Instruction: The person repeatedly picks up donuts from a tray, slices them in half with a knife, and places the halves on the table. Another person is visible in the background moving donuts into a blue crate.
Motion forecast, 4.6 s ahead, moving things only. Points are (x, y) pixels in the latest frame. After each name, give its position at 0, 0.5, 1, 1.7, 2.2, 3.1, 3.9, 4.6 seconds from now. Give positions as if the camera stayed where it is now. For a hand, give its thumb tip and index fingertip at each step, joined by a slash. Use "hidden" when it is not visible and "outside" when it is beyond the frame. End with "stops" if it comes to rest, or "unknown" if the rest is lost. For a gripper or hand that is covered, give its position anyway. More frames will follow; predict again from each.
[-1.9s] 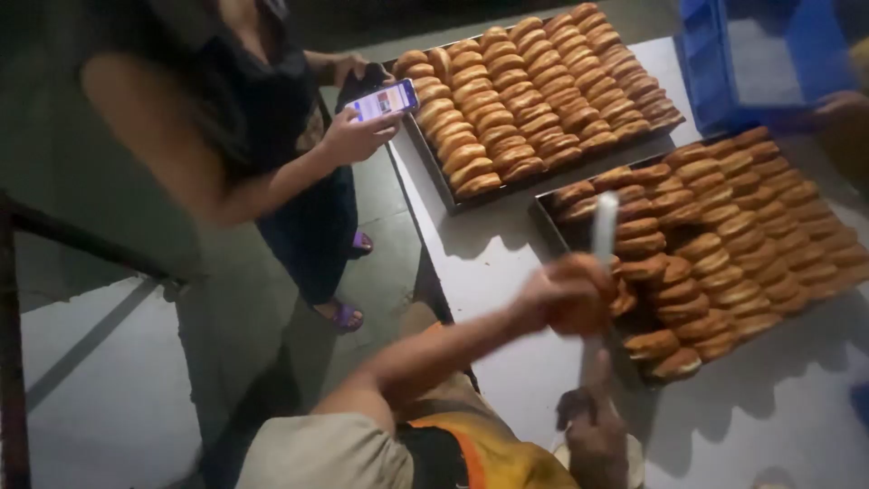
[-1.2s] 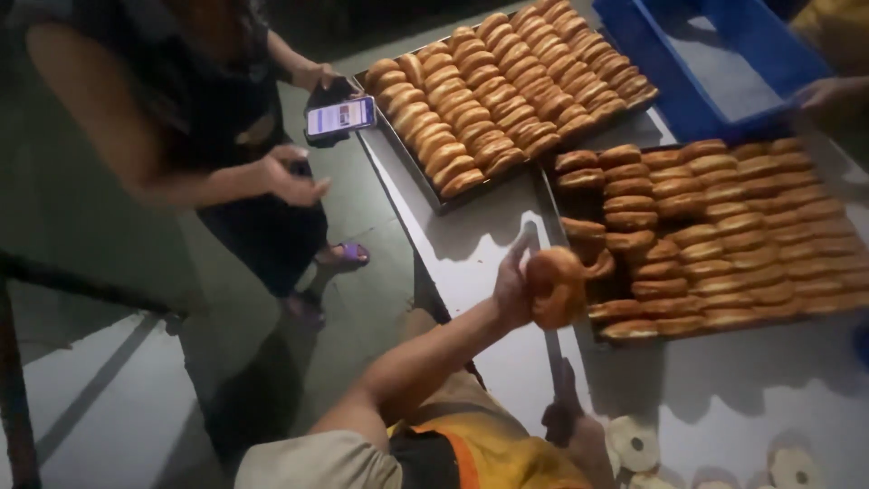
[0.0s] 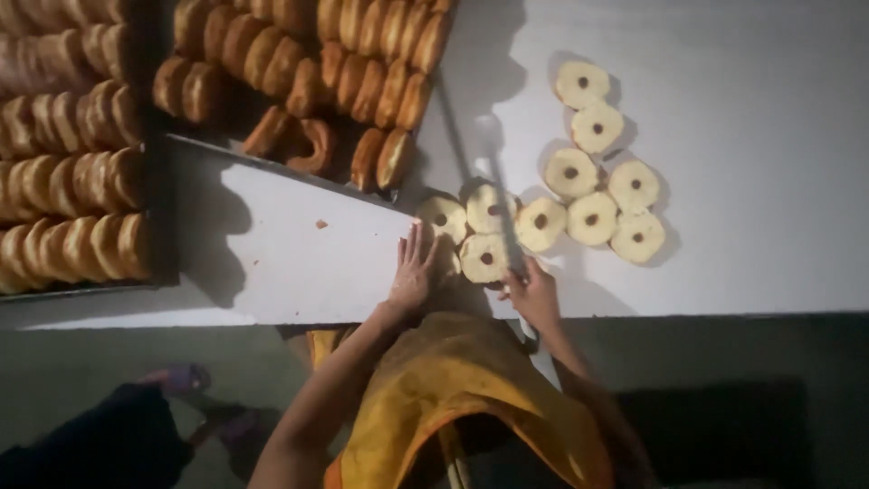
long knife with white handle: (505, 224) (509, 209) (531, 191) (439, 159) (295, 162) (299, 226) (462, 231) (504, 190)
golden ring donut: (440, 231) (450, 239) (437, 256) stops
golden ring donut: hidden hidden (318, 69) (286, 63) (328, 209) (298, 215) (426, 204) (528, 127)
left hand: (439, 267)/(439, 234) (469, 295)/(491, 265) (338, 76)/(315, 37) (231, 68)/(255, 42) (298, 206)/(312, 173) (281, 223)/(280, 187) (405, 196)/(426, 170) (337, 89)/(307, 75)
right hand: (506, 268)/(511, 259) (518, 259)/(519, 255) (495, 263)/(498, 248) (463, 262)/(476, 214) (384, 300)/(374, 238) (390, 312)/(380, 293) (475, 296)/(475, 257) (503, 261)/(517, 220)

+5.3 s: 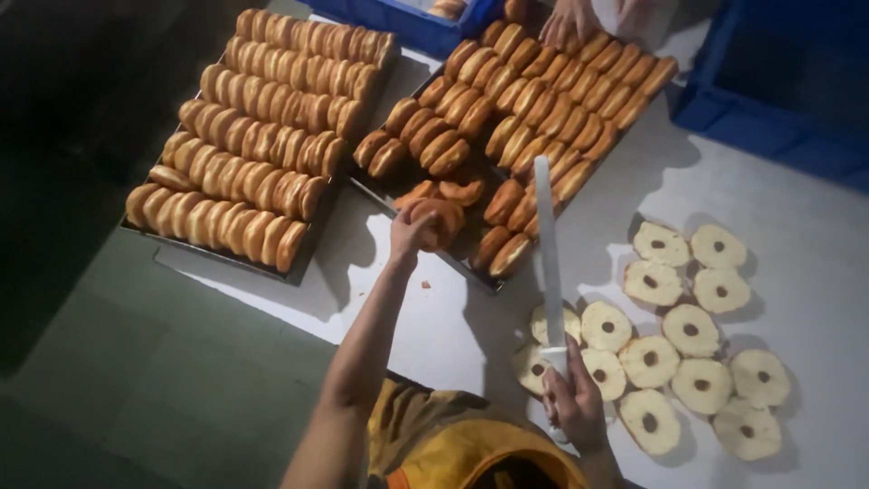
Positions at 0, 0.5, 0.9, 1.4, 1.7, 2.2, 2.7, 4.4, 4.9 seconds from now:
long knife with white handle: (553, 296) (588, 294) (594, 271) (528, 237) (456, 195) (439, 279) (437, 284) hidden hidden
browned ring donut: (437, 221) (461, 191) (460, 182) stops
golden ring donut: hidden (435, 153) (433, 145) (423, 183) (447, 244) (385, 218) (416, 245) (572, 253) (572, 253)
left hand: (434, 212)/(429, 199) (475, 187)/(461, 166) (446, 189)/(456, 136) (408, 177)/(427, 169) (434, 239)/(457, 221) (386, 221)/(399, 195) (404, 250)/(407, 224) (605, 108)/(610, 85) (632, 48)/(626, 40)
right hand: (551, 373)/(566, 335) (571, 367)/(591, 332) (583, 344)/(603, 312) (539, 333)/(553, 292) (478, 313)/(487, 264) (481, 376)/(487, 338) (478, 380)/(478, 343) unknown

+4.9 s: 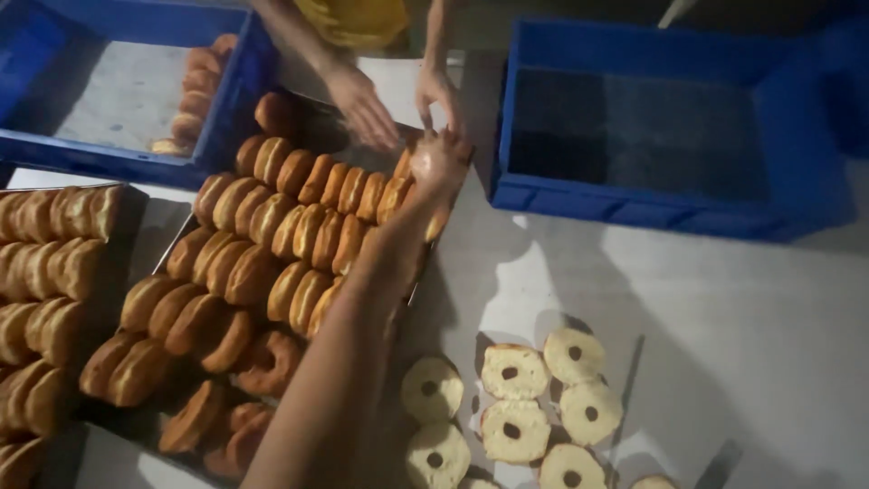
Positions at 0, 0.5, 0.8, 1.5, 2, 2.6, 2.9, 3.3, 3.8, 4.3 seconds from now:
long knife with white handle: hidden hidden outside outside outside outside outside outside (466, 461) outside
golden ring donut: (437, 170) (358, 322) outside outside outside outside outside stops
golden ring donut: hidden hidden hidden hidden hidden hidden hidden (388, 322) (344, 386) outside
left hand: (465, 152)/(457, 141) (329, 316)/(357, 296) outside outside outside outside outside/(352, 488) (425, 315)/(409, 302) (321, 385)/(332, 371) outside

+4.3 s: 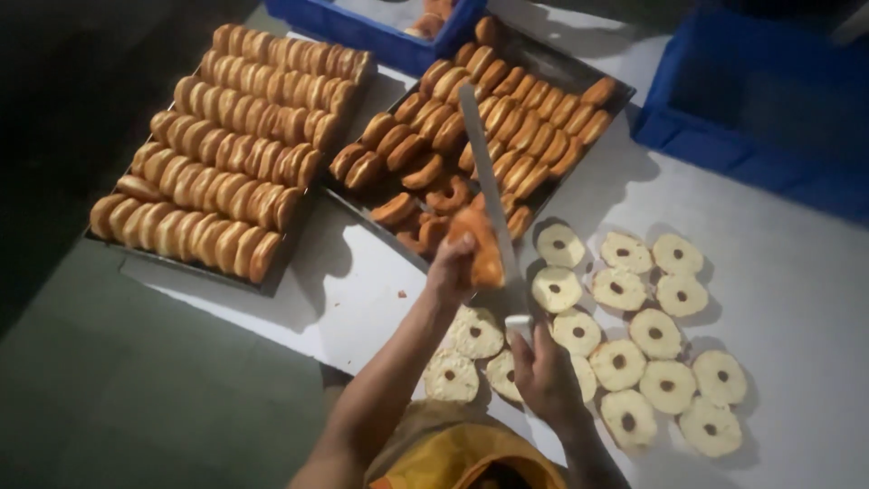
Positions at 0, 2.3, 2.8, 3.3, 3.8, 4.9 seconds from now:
long knife with white handle: (497, 224) hidden hidden hidden (411, 250) (391, 314)
golden ring donut: (477, 247) (516, 347) stops
golden ring donut: hidden hidden (432, 131) (412, 167) (394, 279) (378, 344)
left hand: (464, 235)/(474, 219) (427, 137)/(421, 128) (457, 137)/(446, 116) (404, 172)/(405, 163) (378, 273)/(400, 242) (360, 318)/(387, 300)

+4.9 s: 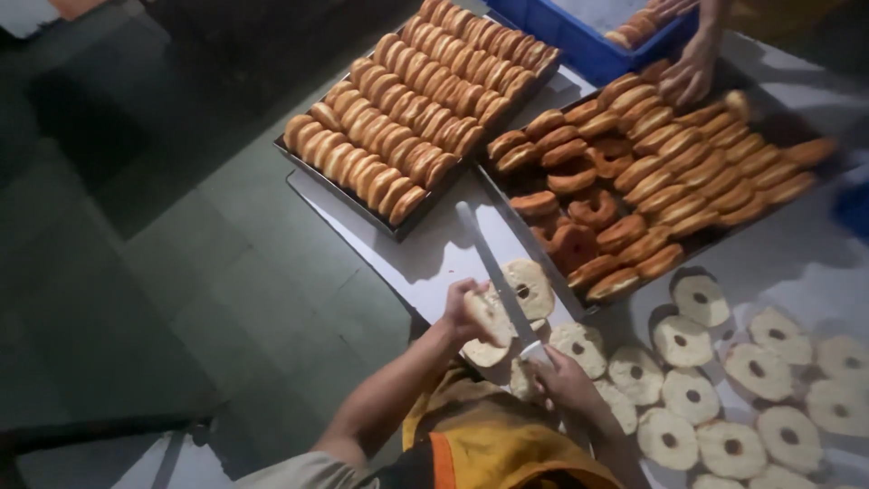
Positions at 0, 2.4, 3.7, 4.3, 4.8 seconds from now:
long knife with white handle: (505, 296) (688, 306) (534, 332) (606, 364) (765, 375)
golden ring donut: (487, 315) (449, 284) stops
golden ring donut: hidden (623, 167) (540, 222) (625, 322) (720, 281)
left hand: (478, 286)/(508, 281) (615, 157)/(608, 151) (558, 224)/(567, 229) (627, 274)/(653, 295) (724, 267)/(737, 255)
right hand: (533, 365)/(529, 357) (644, 402)/(643, 405) (550, 417)/(568, 402) (603, 422)/(603, 420) (712, 418)/(697, 419)

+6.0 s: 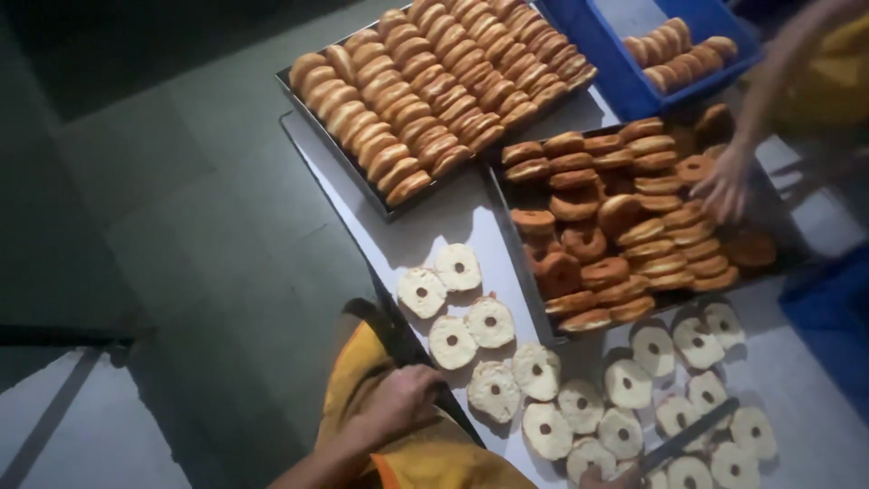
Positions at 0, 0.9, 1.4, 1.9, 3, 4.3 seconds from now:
left hand: (431, 394)/(439, 378) (378, 366)/(439, 361) (374, 253)/(380, 246) (365, 251)/(368, 241) (362, 247)/(364, 235) (353, 264)/(353, 249)
right hand: (591, 442)/(629, 430) (525, 433)/(549, 431) unknown

